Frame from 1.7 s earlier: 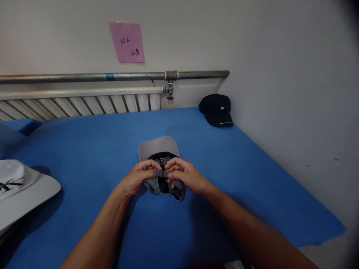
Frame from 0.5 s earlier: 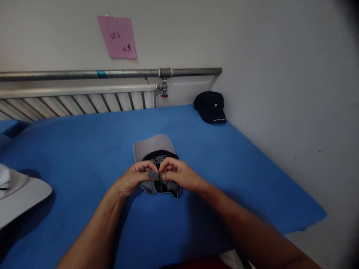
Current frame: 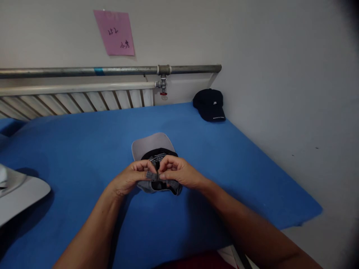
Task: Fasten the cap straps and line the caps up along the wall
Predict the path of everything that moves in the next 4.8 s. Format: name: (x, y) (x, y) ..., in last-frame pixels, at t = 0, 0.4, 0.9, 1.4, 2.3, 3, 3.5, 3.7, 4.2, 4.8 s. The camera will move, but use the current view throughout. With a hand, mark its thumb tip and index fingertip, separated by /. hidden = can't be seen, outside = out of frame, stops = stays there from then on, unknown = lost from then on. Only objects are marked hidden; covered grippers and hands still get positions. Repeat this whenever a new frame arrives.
left hand: (156, 176)/(154, 174) (156, 179)/(154, 175) (156, 179)/(153, 175) (156, 183)/(160, 179) (159, 177)/(158, 173) (161, 178)/(159, 176) (162, 180)/(160, 177) (158, 173)/(156, 173) (156, 174)/(156, 172) (151, 175)/(148, 174)
right hand: (160, 177)/(162, 171) (160, 179)/(158, 175) (157, 181)/(158, 180) (162, 173)/(164, 171) (164, 171)/(165, 170) (168, 175)/(167, 179) (162, 178)/(164, 176) (160, 182)/(158, 171) (159, 180)/(156, 174) (162, 180)/(157, 175)

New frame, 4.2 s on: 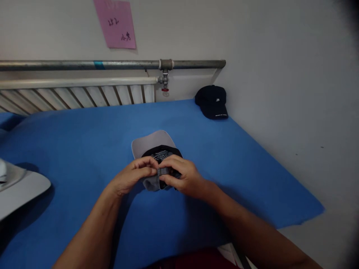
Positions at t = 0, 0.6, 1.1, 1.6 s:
left hand: (158, 170)/(158, 169) (153, 171)/(150, 171) (154, 172)/(154, 171) (154, 175)/(154, 174)
right hand: (161, 177)/(158, 170) (164, 177)/(159, 172) (170, 171)/(163, 165) (174, 169)/(172, 169)

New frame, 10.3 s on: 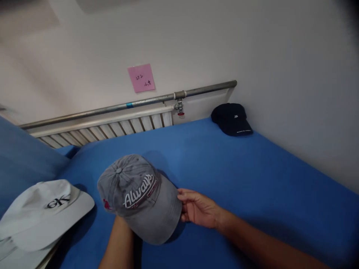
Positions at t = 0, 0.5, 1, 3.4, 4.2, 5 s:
gray baseball cap with Always lettering: (139, 196) (146, 192) (162, 177) (208, 128) stops
right hand: (177, 197)/(177, 194) (180, 191)/(182, 189) (193, 177)/(194, 176) (215, 147)/(213, 143) (214, 145)/(211, 142) (208, 156)/(207, 157)

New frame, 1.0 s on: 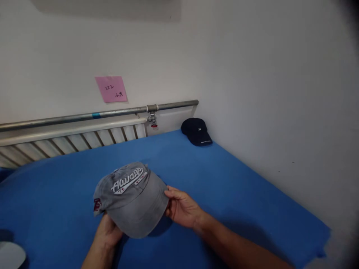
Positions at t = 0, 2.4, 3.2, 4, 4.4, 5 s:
gray baseball cap with Always lettering: (131, 197) (178, 139) stops
white baseball cap with CK logo: (10, 256) (10, 256) (10, 256) (10, 256) outside (69, 178)
right hand: (163, 191)/(164, 190) (184, 156)/(182, 153) (183, 155)/(181, 153) (179, 166)/(178, 167) (179, 168)/(178, 169) (176, 174)/(174, 172)

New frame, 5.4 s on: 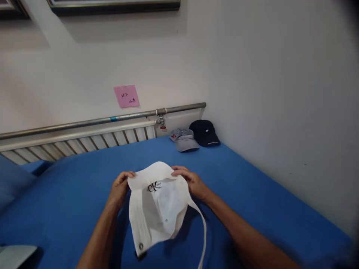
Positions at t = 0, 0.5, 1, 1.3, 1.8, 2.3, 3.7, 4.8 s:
white baseball cap with CK logo: (159, 205) (160, 195) (155, 190) (157, 192) (156, 191) (153, 195) (150, 196) (155, 192)
left hand: (136, 178)/(133, 176) (144, 194)/(148, 186) (149, 191)/(148, 196) (147, 191)/(146, 193) (146, 187)/(147, 188) (145, 188)/(144, 190) (143, 190)/(143, 187) (146, 187)/(146, 184)
right hand: (176, 182)/(173, 176) (175, 181)/(174, 183) (162, 243)/(155, 242) (164, 239)/(165, 236) (168, 210)/(166, 217) (183, 224)/(184, 239) (151, 186)/(151, 190) (155, 187)/(156, 191)

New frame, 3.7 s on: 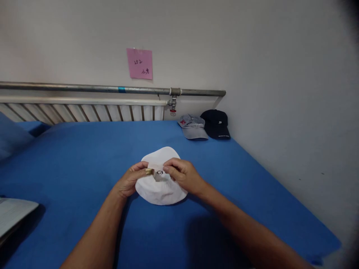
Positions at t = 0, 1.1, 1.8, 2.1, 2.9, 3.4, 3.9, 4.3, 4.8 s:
left hand: (152, 170)/(151, 167) (156, 168)/(155, 165) (157, 168)/(157, 167) (158, 172)/(159, 169) (162, 178)/(160, 170) (157, 177)/(151, 177) (160, 186)/(153, 185) (159, 187)/(152, 185) (160, 177)/(153, 180)
right hand: (164, 168)/(162, 172) (165, 170)/(165, 173) (165, 170)/(165, 174) (164, 171)/(163, 173) (164, 174)/(164, 172) (161, 178)/(162, 178) (162, 185)/(167, 187) (162, 186)/(170, 188) (162, 180)/(170, 185)

